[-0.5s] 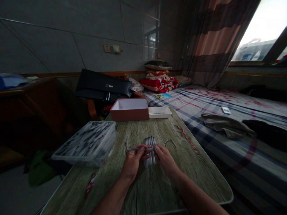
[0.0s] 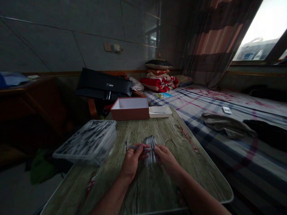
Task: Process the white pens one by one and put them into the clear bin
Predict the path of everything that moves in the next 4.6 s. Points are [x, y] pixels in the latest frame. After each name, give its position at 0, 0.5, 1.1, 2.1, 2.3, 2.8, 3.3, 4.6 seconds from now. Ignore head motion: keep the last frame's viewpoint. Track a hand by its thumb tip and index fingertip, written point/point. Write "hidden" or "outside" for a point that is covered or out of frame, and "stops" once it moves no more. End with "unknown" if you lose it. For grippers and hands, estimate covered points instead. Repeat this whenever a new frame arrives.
white pen: [140, 148] [140, 148] [139, 147] [138, 147] [138, 147] [137, 147] [128, 147] [141, 153]
left hand: [143, 146]/[144, 147] [146, 149]/[146, 147] [144, 147]/[144, 146] [144, 148]/[144, 147] [143, 147]/[143, 146] [141, 146]/[141, 146] [129, 145]/[129, 142] [144, 151]/[147, 147]
right hand: [153, 147]/[156, 154] [153, 147]/[155, 154] [152, 150]/[152, 151] [153, 147]/[153, 155] [152, 152]/[154, 152] [150, 152]/[150, 155] [148, 175]/[148, 173] [164, 141]/[154, 142]

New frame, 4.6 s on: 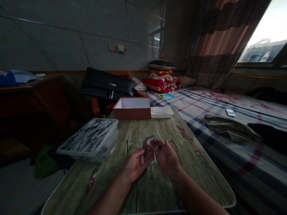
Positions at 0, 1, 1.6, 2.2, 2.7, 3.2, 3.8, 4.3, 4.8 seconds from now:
white pen: [142, 152] [121, 138] [77, 121] [80, 127] hidden hidden hidden hidden hidden
white pen: hidden hidden hidden hidden hidden hidden hidden [158, 146] [151, 143]
left hand: [145, 150]/[148, 147] [127, 140]/[129, 137] [76, 128]/[78, 127] [78, 123]/[82, 125] [75, 122]/[78, 124] [75, 123]/[79, 121] [146, 151]/[150, 147] [145, 156]/[151, 151] unknown
right hand: [165, 141]/[155, 142] [155, 150]/[154, 142] [155, 153]/[153, 143] [154, 154]/[153, 144] [156, 153]/[155, 143] [159, 149]/[157, 142] [161, 152]/[158, 148] [162, 153]/[160, 144] [154, 149]/[152, 148]

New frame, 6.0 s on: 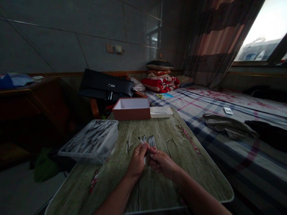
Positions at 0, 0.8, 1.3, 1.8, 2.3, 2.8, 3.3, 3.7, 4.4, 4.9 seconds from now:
white pen: [146, 148] [141, 166] [144, 152] [141, 145] [141, 145] [140, 145] [136, 143] [137, 144] [143, 148] [143, 155]
left hand: [147, 144]/[150, 149] [151, 151]/[151, 149] [152, 153]/[153, 148] [145, 145]/[148, 146] [145, 145]/[148, 146] [145, 145]/[148, 147] [140, 143]/[142, 144] [139, 143]/[138, 140] [144, 150]/[145, 143] [145, 150]/[147, 147]
right hand: [150, 155]/[152, 157] [158, 142]/[159, 151] [157, 143]/[160, 154] [155, 147]/[154, 150] [154, 146]/[153, 152] [153, 149]/[154, 154] [153, 151]/[155, 153] [153, 155]/[151, 155] [152, 161]/[153, 163] [160, 147]/[157, 145]

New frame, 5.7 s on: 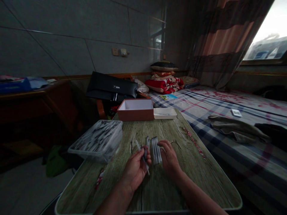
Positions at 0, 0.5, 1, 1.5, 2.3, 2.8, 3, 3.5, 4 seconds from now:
white pen: [143, 156] [104, 111] [112, 117] [112, 121] hidden hidden hidden hidden hidden
left hand: [145, 151]/[146, 148] [107, 119]/[110, 115] [111, 119]/[113, 119] [108, 123]/[113, 123] [111, 122]/[113, 122] [111, 121]/[114, 121] [109, 121]/[113, 121] [109, 121]/[112, 121] [111, 115]/[114, 115]

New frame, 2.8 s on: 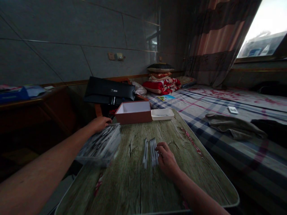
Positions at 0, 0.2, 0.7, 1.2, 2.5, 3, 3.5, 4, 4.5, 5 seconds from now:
white pen: [146, 153] [146, 153] [146, 153] [146, 153] [147, 150] [150, 148] [147, 150] [143, 148] [146, 155] [144, 157]
left hand: [108, 125]/[112, 125] [107, 125]/[111, 124] [106, 125]/[110, 125] [108, 119]/[111, 118] [147, 151]/[148, 143] [151, 148]/[154, 148] [149, 151]/[152, 153] [144, 147]/[146, 147] [147, 149]/[147, 145] [147, 156]/[151, 153]
right hand: [162, 157]/[155, 152] [161, 157]/[155, 152] [161, 156]/[155, 152] [162, 156]/[155, 151] [158, 151]/[155, 150] [154, 155]/[151, 158] [152, 157]/[146, 155] [155, 151]/[154, 161] [157, 148]/[155, 154] [158, 148]/[163, 157]

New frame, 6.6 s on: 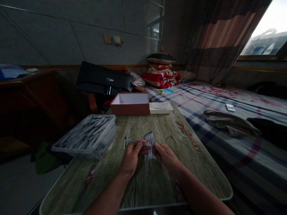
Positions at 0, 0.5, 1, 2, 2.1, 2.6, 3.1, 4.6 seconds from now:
white pen: [139, 143] [140, 143] [139, 143] [130, 147] [128, 144] [139, 149] [145, 153] hidden
left hand: [143, 141]/[144, 143] [142, 141]/[144, 142] [141, 141]/[143, 142] [128, 140]/[130, 138] [128, 138]/[132, 138] [143, 143]/[142, 148] [147, 147]/[150, 146] unknown
right hand: [155, 143]/[155, 153] [153, 147]/[155, 147] [153, 144]/[155, 150] [156, 176]/[161, 177] [157, 169]/[161, 171] [156, 158]/[153, 151] [154, 150]/[150, 145] [156, 152]/[150, 143]

